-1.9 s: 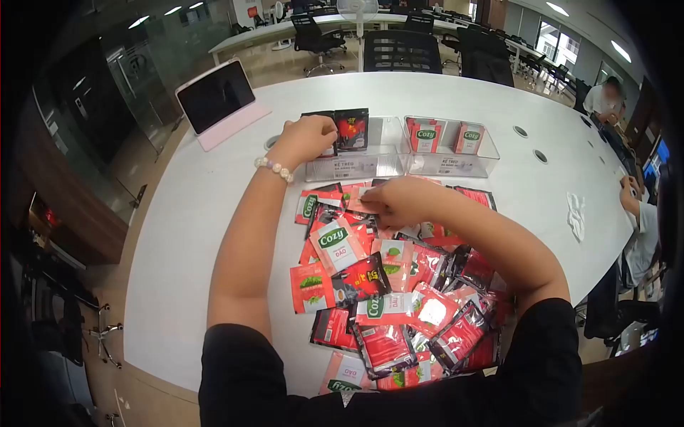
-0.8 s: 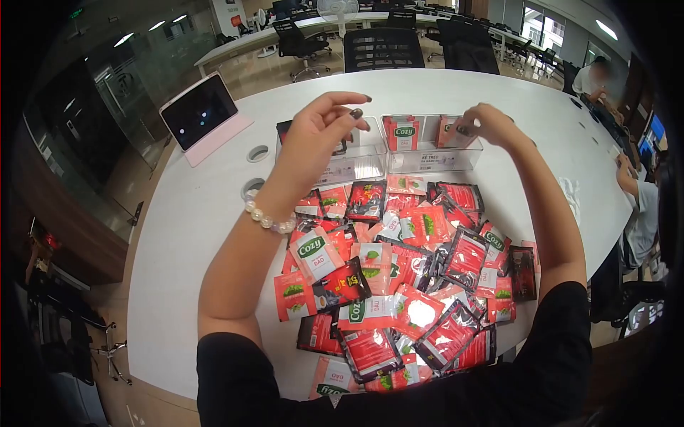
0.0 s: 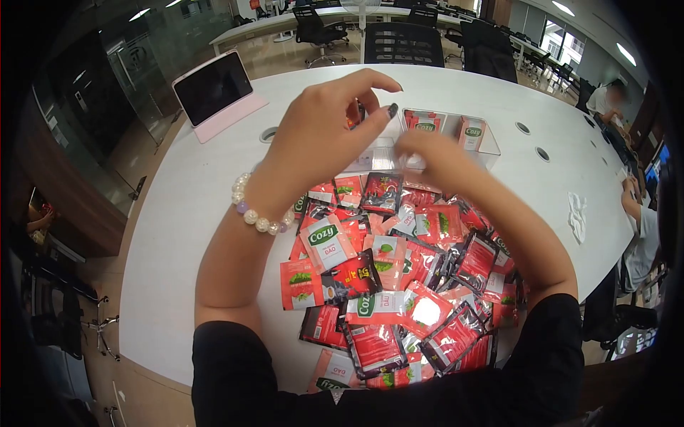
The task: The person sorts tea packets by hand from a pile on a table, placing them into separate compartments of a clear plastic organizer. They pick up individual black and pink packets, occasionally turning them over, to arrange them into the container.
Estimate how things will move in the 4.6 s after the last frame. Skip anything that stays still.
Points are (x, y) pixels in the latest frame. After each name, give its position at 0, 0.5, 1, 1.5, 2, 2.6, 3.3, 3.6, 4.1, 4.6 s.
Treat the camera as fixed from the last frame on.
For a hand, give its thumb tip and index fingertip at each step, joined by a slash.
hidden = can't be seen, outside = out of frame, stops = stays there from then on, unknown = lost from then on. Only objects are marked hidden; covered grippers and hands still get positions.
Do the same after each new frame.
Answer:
pink Cozy tea packet: (328, 242) (328, 230) (460, 111) (468, 134) (471, 134) stops
pink Cozy tea packet: (423, 181) (423, 181) (423, 181) (423, 181) (423, 181) (423, 181) (423, 181) (423, 181) (413, 168) (466, 111)
black and red packet: (382, 192) (382, 192) (382, 192) (382, 192) (382, 192) (377, 195) (357, 122) (316, 127) (328, 129) (318, 135)
left hand: (377, 116)/(390, 94) (383, 123)/(395, 98) (378, 116)/(393, 95) (380, 122)/(393, 100) (389, 133)/(396, 112) (382, 168)/(389, 142) (340, 120)/(342, 109) (307, 120)/(306, 110) (334, 116)/(337, 97) (386, 166)/(394, 150)
right hand: (398, 174)/(399, 157) (321, 236)/(313, 211) (473, 109)/(471, 104) (479, 135)/(481, 125) (427, 151)/(432, 142) (390, 208)/(391, 168) (412, 146)/(407, 127) (431, 157)/(419, 140) (429, 173)/(424, 161) (481, 109)/(475, 99)

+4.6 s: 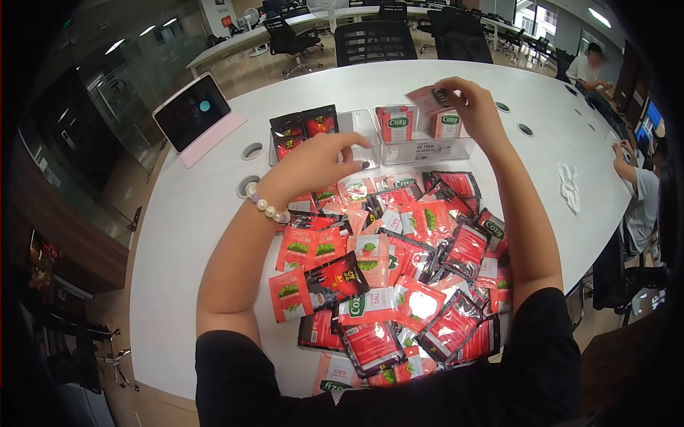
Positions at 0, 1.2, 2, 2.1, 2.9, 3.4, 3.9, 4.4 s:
pink Cozy tea packet: (431, 99) (448, 120) stops
red Cozy tea packet: (425, 219) (432, 221) (423, 120) (414, 116) (395, 123) stops
red Cozy tea packet: hidden hidden hidden hidden hidden (394, 171) (402, 186) (402, 187)
left hand: (357, 167)/(363, 150) (354, 224)/(352, 200) (373, 239)/(371, 221) (377, 239)/(375, 218) (363, 259)/(360, 246) (379, 165)/(375, 164) (389, 170)/(386, 178) (402, 176)/(398, 186)
right hand: (448, 94)/(440, 86) (422, 207)/(417, 190) (430, 117)/(425, 111) (426, 115)/(423, 110) (401, 135)/(409, 137) (410, 181)/(403, 159) (408, 192)/(406, 172) (410, 188)/(410, 176)

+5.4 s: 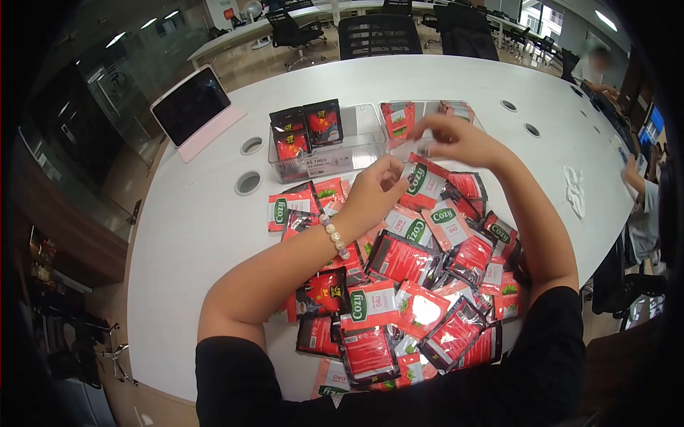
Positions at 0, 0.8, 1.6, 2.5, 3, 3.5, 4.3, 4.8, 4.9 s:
red Cozy tea packet: (423, 181) (406, 126) (401, 121) (401, 121) (401, 121) (401, 121) (401, 121) hidden hidden
black and red packet: (403, 258) (403, 258) (382, 184) (280, 129) (293, 142) (307, 138) (328, 132) stops
red Cozy tea packet: hidden hidden hidden (330, 121) (333, 127) (333, 105) (438, 110) (411, 119) (406, 119)
left hand: (405, 183)/(402, 178) (419, 218)/(419, 209) (392, 176)/(370, 170) (283, 112)/(280, 105) (301, 125)/(298, 120) (330, 125)/(323, 107) (320, 134)/(320, 118) stops
right hand: (423, 153)/(416, 140) (415, 125)/(424, 117) (418, 123)/(399, 148) (326, 116)/(336, 109) (334, 126)/(343, 114) (337, 96)/(342, 89) (448, 105)/(442, 101) (419, 118)/(416, 111) (415, 115)/(414, 111)

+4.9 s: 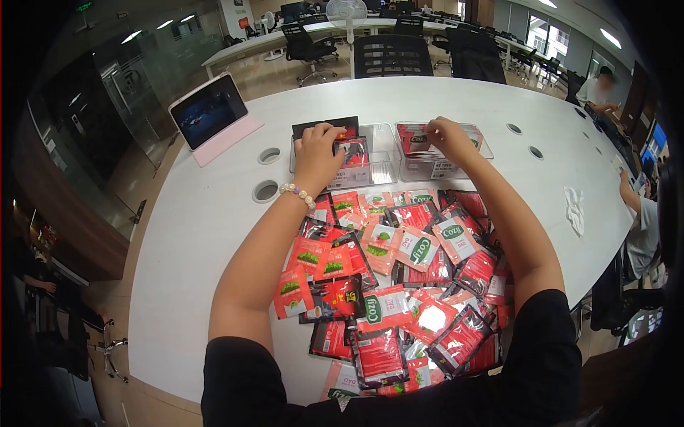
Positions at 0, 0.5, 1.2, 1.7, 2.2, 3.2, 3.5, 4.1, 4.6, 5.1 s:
black and red packet: (349, 153) (350, 152) (351, 153) (351, 152) (355, 158) (425, 101) (398, 118) (310, 154) stops
left hand: (341, 152)/(342, 133) (343, 152)/(344, 139) (343, 152)/(344, 141) (342, 152)/(344, 139) (359, 150)/(376, 148) (403, 102)/(404, 91) (384, 112)/(386, 99) (302, 161)/(302, 137) (459, 316)/(494, 275) (442, 385)/(474, 366)
right hand: (428, 136)/(427, 132) (423, 142)/(435, 137) (421, 154)/(429, 135) (415, 155)/(433, 154) (439, 133)/(446, 119) (448, 122)/(440, 113) (431, 126)/(426, 113) (479, 98)/(475, 75) (635, 120)/(631, 92) (519, 337)/(516, 297)

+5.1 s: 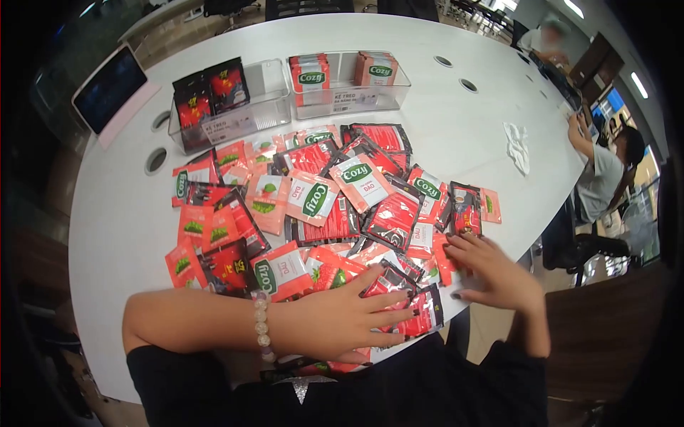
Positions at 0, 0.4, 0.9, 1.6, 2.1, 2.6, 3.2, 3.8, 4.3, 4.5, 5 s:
red Cozy tea packet: (449, 256) (436, 222) (321, 76) (312, 82) stops
black and red packet: (393, 213) (393, 213) (393, 213) (393, 213) (387, 194) (409, 141) (405, 194) (375, 217) (238, 69) (236, 82) (228, 89)
black and red packet: (387, 290) (387, 253) (379, 242) (381, 242) (371, 235) (362, 198) (351, 220) (363, 233) (235, 83) (229, 93) hidden
left hand: (369, 360)/(405, 336) (371, 323)/(395, 290) (374, 324)/(395, 288) (375, 323)/(395, 286) (362, 293)/(383, 253) (347, 212)/(359, 182) (345, 215)/(352, 199) (354, 247)/(368, 236) (230, 65)/(236, 42) (226, 91)/(237, 64) (332, 140)/(335, 112)
right hand: (459, 296)/(449, 249) (470, 226)/(462, 209) (335, 66)/(330, 60) (324, 75)/(320, 62) (408, 208)/(376, 182) (429, 146)/(423, 129) (412, 199)/(403, 154) (388, 223)/(374, 206) (414, 167)/(402, 131) (404, 181)/(389, 146) (384, 178)/(372, 148)

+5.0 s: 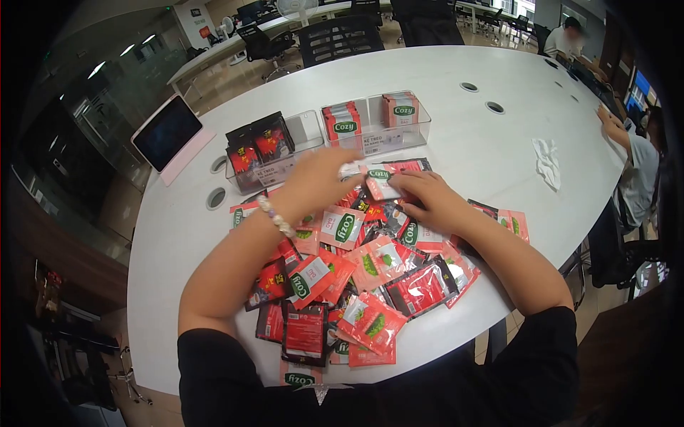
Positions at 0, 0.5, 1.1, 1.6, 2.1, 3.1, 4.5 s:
pink Cozy tea packet: (381, 181) (369, 178) (407, 109) stops
black and red packet: hidden hidden (422, 190) (422, 190) (417, 193) (274, 144) (283, 144)
left hand: (356, 180)/(357, 155) (359, 159)/(359, 157) (406, 96)/(405, 93) (421, 120)/(424, 100) (408, 200)/(406, 186) (256, 142)/(251, 143) (412, 189)/(418, 169)
right hand: (405, 209)/(393, 183) (410, 201)/(396, 166) (425, 195)/(412, 165) (441, 175)/(432, 144) (441, 178)/(428, 154) (445, 175)/(431, 150) (449, 170)/(437, 147)

